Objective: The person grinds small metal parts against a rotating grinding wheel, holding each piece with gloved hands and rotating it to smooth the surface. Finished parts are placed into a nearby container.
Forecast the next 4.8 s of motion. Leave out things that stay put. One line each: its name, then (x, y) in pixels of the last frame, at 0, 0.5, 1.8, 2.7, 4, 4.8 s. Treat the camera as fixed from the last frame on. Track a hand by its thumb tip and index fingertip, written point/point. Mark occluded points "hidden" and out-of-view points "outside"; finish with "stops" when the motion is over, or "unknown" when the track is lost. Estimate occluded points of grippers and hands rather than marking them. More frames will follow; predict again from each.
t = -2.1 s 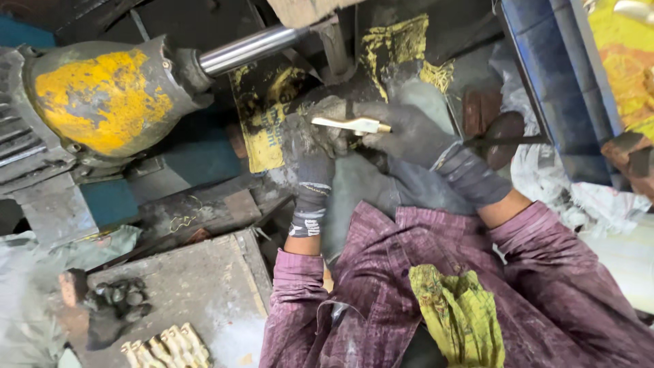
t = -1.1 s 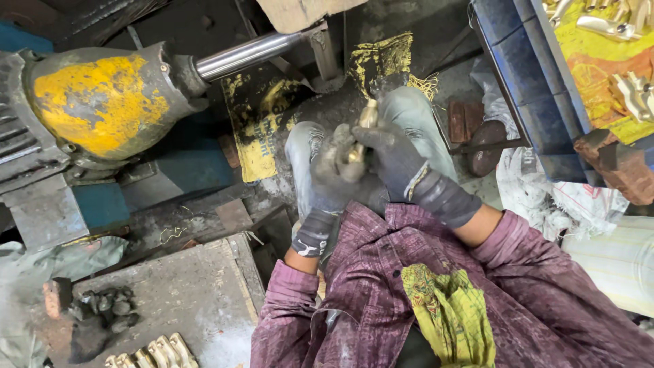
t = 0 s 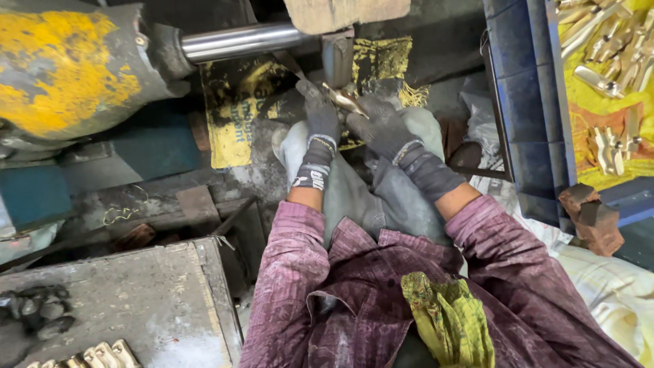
brass lever handle: (344, 100) (348, 99) (346, 159) (348, 174) outside outside
left hand: (340, 108)/(330, 97) (348, 91)/(337, 97) (306, 157)/(296, 133) (297, 156)/(301, 141) outside (255, 128)/(287, 116)
right hand: (350, 123)/(355, 118) (347, 111)/(340, 95) (357, 167)/(349, 140) (356, 171)/(347, 142) (340, 168)/(333, 157) (627, 197)/(649, 195)

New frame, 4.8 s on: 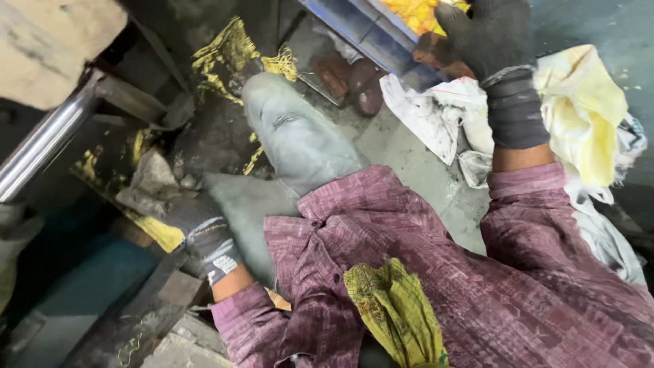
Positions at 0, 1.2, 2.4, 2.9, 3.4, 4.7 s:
small brown abrasive block: (450, 49) (163, 125) (457, 40) stops
left hand: (144, 202)/(165, 170) (168, 144)/(177, 134) (202, 173)/(152, 164) (201, 175)/(178, 163) (197, 167)/(178, 161) (176, 134)/(181, 124)
right hand: (441, 20)/(456, 5) (159, 145)/(175, 121) (432, 49)/(466, 46) unknown

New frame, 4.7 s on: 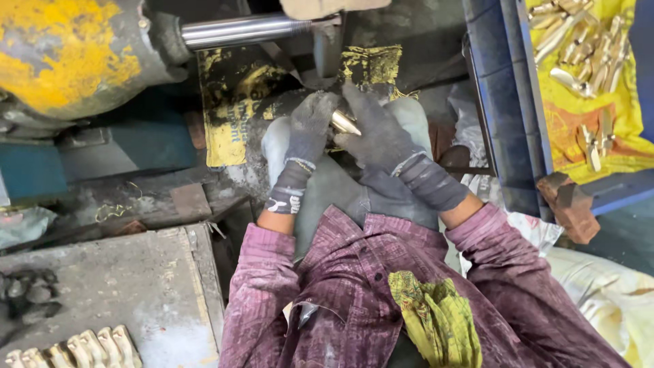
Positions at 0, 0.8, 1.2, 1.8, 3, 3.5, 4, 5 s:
brass lever handle: (344, 123) (340, 97) (342, 99) (342, 102) (331, 96) (330, 100) (314, 96) (306, 105)
left hand: (330, 103)/(336, 100) (306, 80)/(323, 89) (332, 103)/(322, 80) (329, 117)/(322, 110) (304, 89)/(316, 99) (301, 98)/(310, 99) (296, 112)/(294, 112) (290, 121)/(270, 99)
right hand: (342, 139)/(347, 85) (342, 110)/(340, 91) (342, 104)/(338, 91) (344, 112)/(344, 94) (335, 111)/(338, 95) (351, 92)/(341, 87) (333, 79)/(327, 78) (328, 77)/(323, 80)

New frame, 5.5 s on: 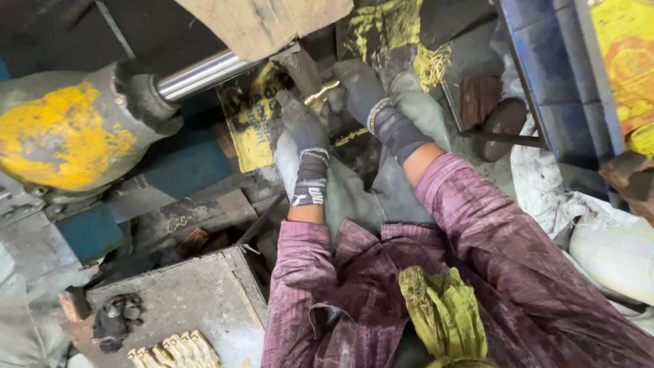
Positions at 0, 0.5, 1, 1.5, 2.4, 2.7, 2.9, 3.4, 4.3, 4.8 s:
brass lever handle: (322, 93) (343, 104) (348, 87) (348, 84) (335, 88) (344, 100) (348, 90) (348, 88) (339, 89) (336, 88)
left hand: (312, 109)/(289, 93) (299, 92)/(316, 93) (337, 88)/(325, 81) (345, 101)/(338, 96) (330, 86)/(319, 77) (296, 88)/(326, 96) (304, 80)/(325, 86) (324, 85)/(321, 84) (314, 105)/(307, 93) (328, 106)/(296, 98)
right hand: (331, 69)/(330, 77) (351, 128)/(344, 98) (351, 107)/(342, 87) (346, 100)/(348, 87) (349, 104)/(350, 101) (354, 117)/(347, 88) (355, 107)/(351, 79) (357, 100)/(355, 83) (355, 79)/(350, 63) (345, 72)/(344, 59)

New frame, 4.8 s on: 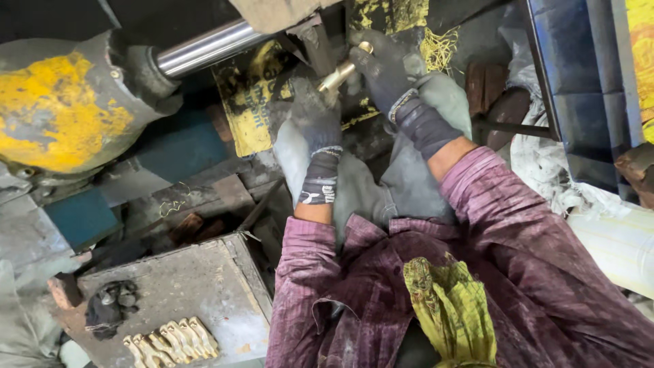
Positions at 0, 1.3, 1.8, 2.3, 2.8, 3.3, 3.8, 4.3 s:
brass lever handle: (342, 72) (359, 142) (362, 145) (339, 100) (347, 67) (351, 68) (354, 63) (357, 68)
left hand: (333, 90)/(300, 81) (329, 122)/(325, 90) (322, 113)/(330, 83) (294, 84)/(297, 69) (302, 54)/(326, 57) (313, 58)/(333, 56) (317, 57)/(340, 65) (338, 74)/(326, 63)
right hand: (354, 54)/(352, 41) (364, 190)/(360, 163) (358, 196)/(358, 160) (365, 121)/(357, 96) (364, 73)/(359, 56) (362, 70)/(358, 60) (372, 52)/(371, 44) (369, 72)/(367, 60)

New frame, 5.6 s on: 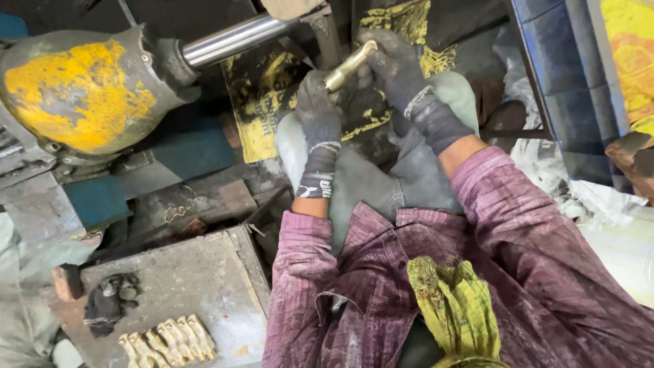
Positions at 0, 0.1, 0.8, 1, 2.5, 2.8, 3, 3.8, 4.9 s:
brass lever handle: (350, 64) (349, 67) (334, 87) (331, 88) (357, 129) (361, 126) (368, 124) (351, 70) (327, 76)
small brown abrasive block: (644, 158) (644, 158) (644, 158) (644, 158) (644, 158) (644, 158) (644, 158) (622, 106) (355, 72)
left hand: (329, 96)/(319, 74) (328, 102)/(315, 76) (336, 136)/(327, 139) (325, 120)/(307, 111) (320, 94)/(327, 71) (323, 91)/(330, 67) (337, 116)/(347, 95) (315, 74)/(326, 77) (314, 87)/(314, 69)
right hand: (368, 52)/(362, 37) (366, 53)/(359, 38) (350, 51)/(346, 44) (347, 48)/(342, 50) (364, 179)/(376, 133) (372, 173)/(384, 134) (381, 161)/(388, 142) (570, 131)/(602, 120) (342, 96)/(355, 51)

